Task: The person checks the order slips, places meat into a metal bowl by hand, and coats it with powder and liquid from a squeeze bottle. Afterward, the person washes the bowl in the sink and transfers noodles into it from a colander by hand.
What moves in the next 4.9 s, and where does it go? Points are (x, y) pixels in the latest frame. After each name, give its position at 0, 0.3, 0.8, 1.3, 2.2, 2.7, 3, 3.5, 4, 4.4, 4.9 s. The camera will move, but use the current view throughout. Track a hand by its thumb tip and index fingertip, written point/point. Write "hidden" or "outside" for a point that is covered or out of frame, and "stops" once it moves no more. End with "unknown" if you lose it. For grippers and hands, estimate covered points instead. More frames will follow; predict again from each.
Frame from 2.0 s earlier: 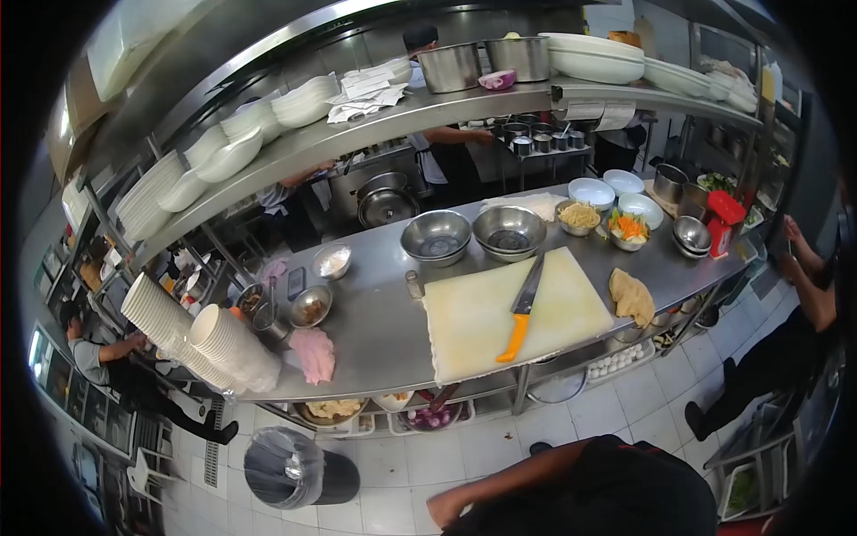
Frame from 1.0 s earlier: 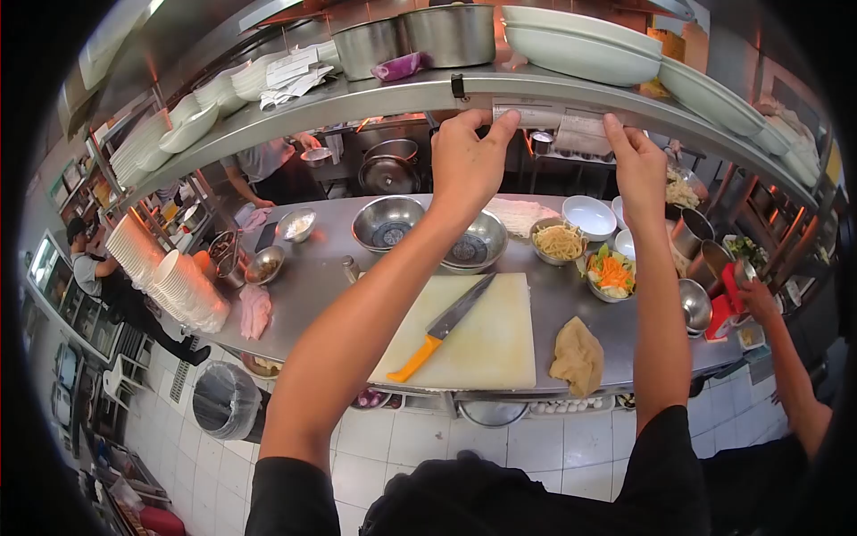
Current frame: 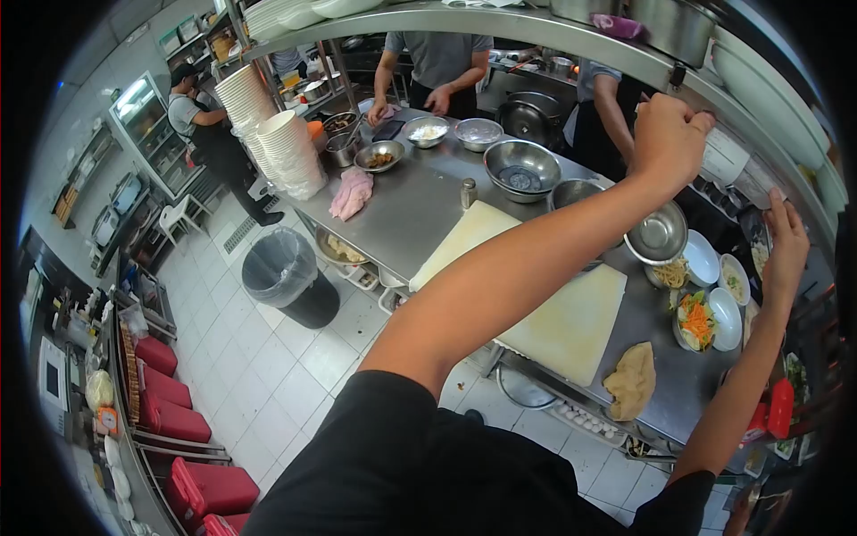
left hand: (706, 118)/(692, 129) (707, 117)/(691, 128) (709, 118)/(693, 129) (710, 118)/(695, 130) (713, 118)/(695, 128) (671, 147)/(645, 129) (543, 309)/(541, 286) (525, 408)/(537, 384) (553, 457)/(558, 428) (612, 457)/(612, 427) (630, 442)/(625, 414)
right hand: (776, 194)/(773, 195) (781, 206)/(777, 201) (773, 194)/(764, 201) (775, 189)/(764, 192) (778, 188)/(763, 198) (790, 306)/(788, 302) (745, 419)/(747, 430) (702, 451)/(698, 455) (728, 429)/(719, 436) (735, 407)/(732, 410) (738, 413)/(738, 417)

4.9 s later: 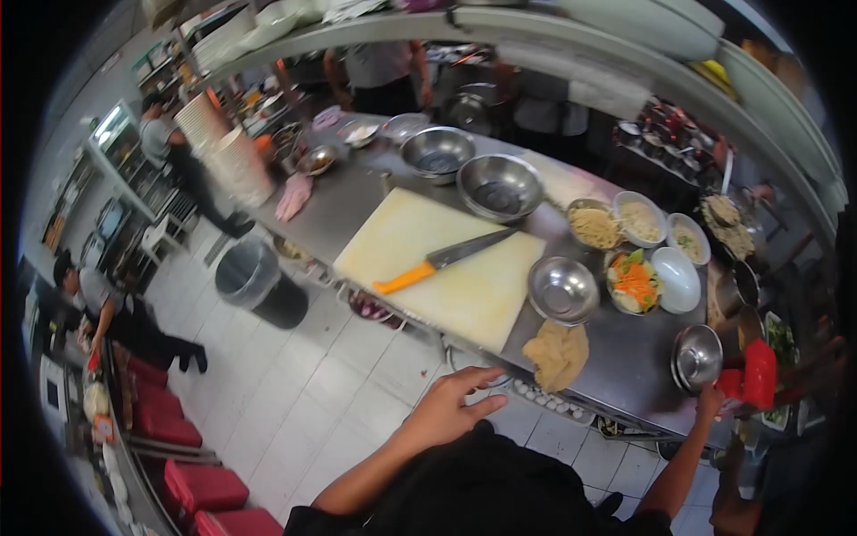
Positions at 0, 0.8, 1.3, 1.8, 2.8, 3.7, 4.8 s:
small steel mixing bowl: (699, 356) (699, 356) (699, 356) (699, 356) (699, 356) (711, 354) (545, 322)
left hand: (504, 401)/(501, 371) (514, 43)/(507, 56) (516, 46)/(504, 59) (514, 49)/(498, 65) (516, 51)/(496, 67) (516, 51)/(496, 65) (366, 189)/(373, 175)
right hand: (707, 382)/(709, 387) (707, 364)/(710, 358) (667, 329)/(669, 322) (640, 340)/(644, 332) (713, 381)/(714, 386) (731, 373)/(736, 377) (590, 343)/(599, 344)

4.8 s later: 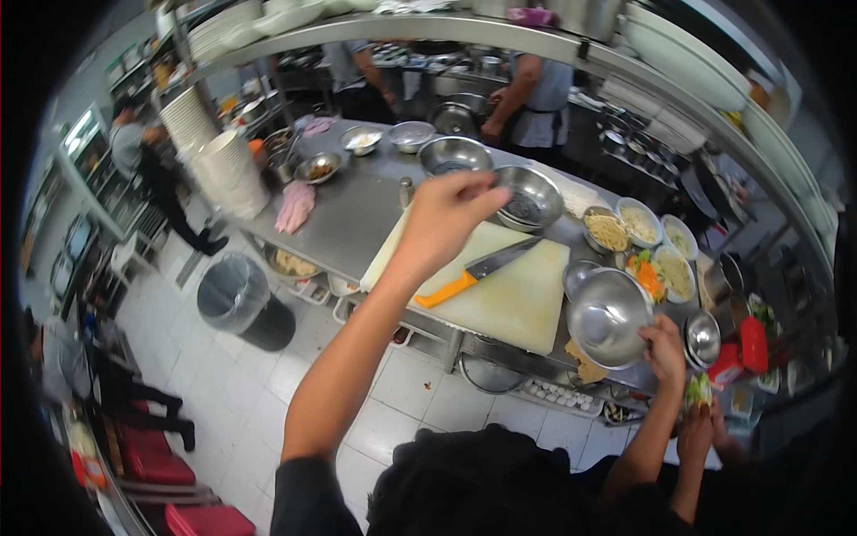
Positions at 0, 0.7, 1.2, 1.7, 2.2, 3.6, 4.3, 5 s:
small steel mixing bowl: (611, 318) (382, 325) (291, 375) outside outside hidden hidden hidden
left hand: (503, 198)/(488, 183) (338, 334)/(337, 329) (269, 482)/(275, 484) outside outside (738, 535)/(739, 531) (784, 469)/(786, 465) unknown
right hand: (642, 331)/(650, 331) (421, 300)/(426, 293) (293, 346)/(292, 339) outside outside unknown

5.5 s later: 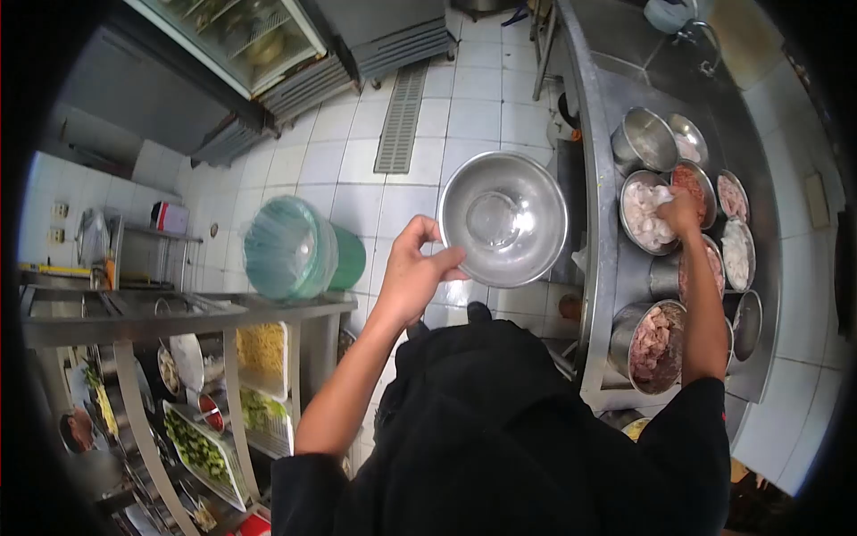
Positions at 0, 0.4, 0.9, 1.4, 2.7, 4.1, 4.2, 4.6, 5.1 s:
small steel mixing bowl: (502, 220) (580, 237) (613, 253) (619, 232) (618, 226) outside outside outside outside
handful of pale raw meat pieces: (662, 204) (680, 196) (602, 254) (610, 235) (605, 227) outside outside outside outside
left hand: (462, 250)/(448, 242) (552, 248)/(541, 237) (582, 257)/(574, 245) (586, 243)/(576, 230) (586, 239)/(575, 226) outside outside outside outside
right hand: (665, 210)/(670, 192) (682, 187)/(686, 172) (623, 251)/(624, 229) (653, 225)/(639, 211) (655, 221)/(649, 205) (303, 369)/(304, 356) (301, 377)/(301, 364) (278, 374)/(279, 361) (230, 341)/(230, 332)

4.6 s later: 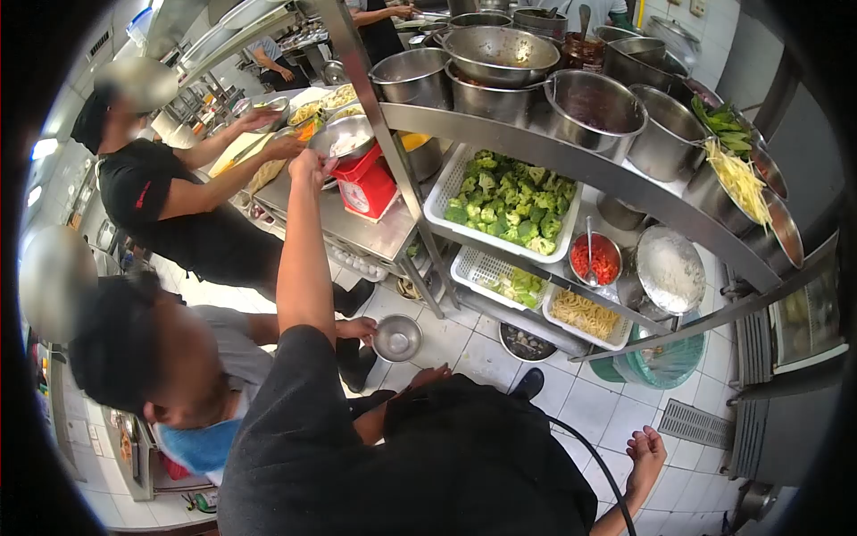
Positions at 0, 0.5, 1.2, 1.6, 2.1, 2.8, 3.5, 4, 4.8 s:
small steel mixing bowl: (343, 141) (343, 143) (309, 135) (352, 216) (641, 349) (723, 440) (715, 455) (736, 421) (702, 427)
handful of pale raw meat pieces: (344, 146) (347, 144) (317, 138) (368, 223) (638, 356) (718, 437) (714, 455) (734, 424) (700, 429)
handful of white powder: hidden hidden hidden hidden (672, 278) (725, 423) hidden hidden hidden
left hand: (322, 153)/(317, 150) (322, 145)/(322, 153) (291, 153)/(292, 155) (300, 251)/(300, 235) (613, 362)/(606, 350) (711, 435)/(713, 425) (704, 443)/(704, 434) (728, 424)/(729, 406) unknown
right hand: (640, 435)/(644, 428) (678, 368)/(679, 361) (668, 279)/(678, 264) (655, 291)/(657, 286) (676, 265)/(674, 257) (723, 435)/(735, 417) (721, 455)/(729, 444) (746, 424)/(748, 414) (711, 449)/(704, 447)

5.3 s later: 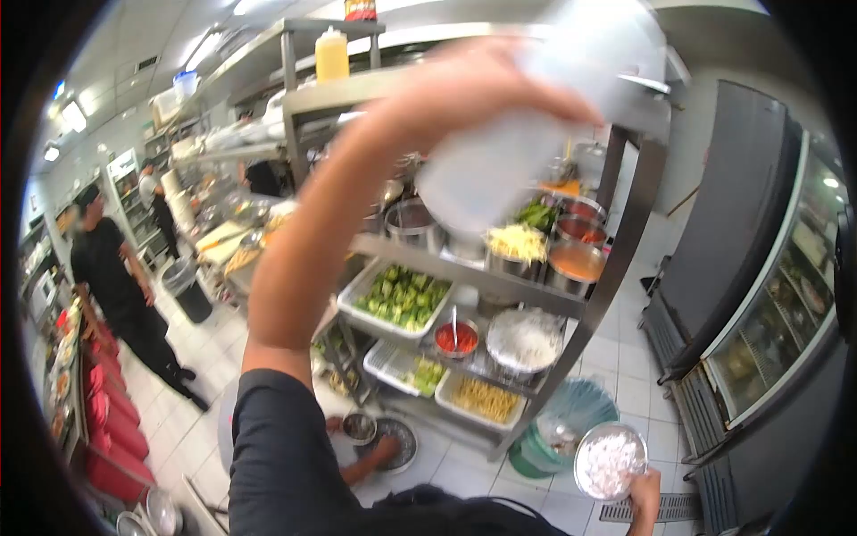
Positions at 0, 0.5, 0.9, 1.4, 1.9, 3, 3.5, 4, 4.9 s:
small steel mixing bowl: (611, 461) (614, 447) (593, 462) (582, 462) (601, 432) (595, 451) (595, 440) (548, 464) (305, 447)
handful of pale raw meat pieces: (611, 462) (616, 449) (594, 465) (583, 463) (602, 434) (595, 452) (595, 442) (549, 465) (315, 456)
translucent white squeeze bottle: (538, 118) (569, 459) (551, 462) (535, 468) (543, 474) hidden hidden hidden hidden
left hand: (585, 134)/(544, 103) (595, 473)/(575, 456) (575, 477)/(555, 461) (558, 483)/(543, 466) (517, 494)/(541, 460) (407, 37)/(397, 35) (544, 418)/(534, 409) (524, 483)/(515, 475) (293, 460)/(286, 454)
right hand: (629, 475)/(629, 470) (635, 457)/(635, 451) (615, 472)/(615, 467) (603, 472)/(603, 467) (616, 448)/(613, 444) (604, 470)/(603, 468) (614, 451)/(612, 445) (572, 459)/(575, 434) (312, 449)/(309, 443)

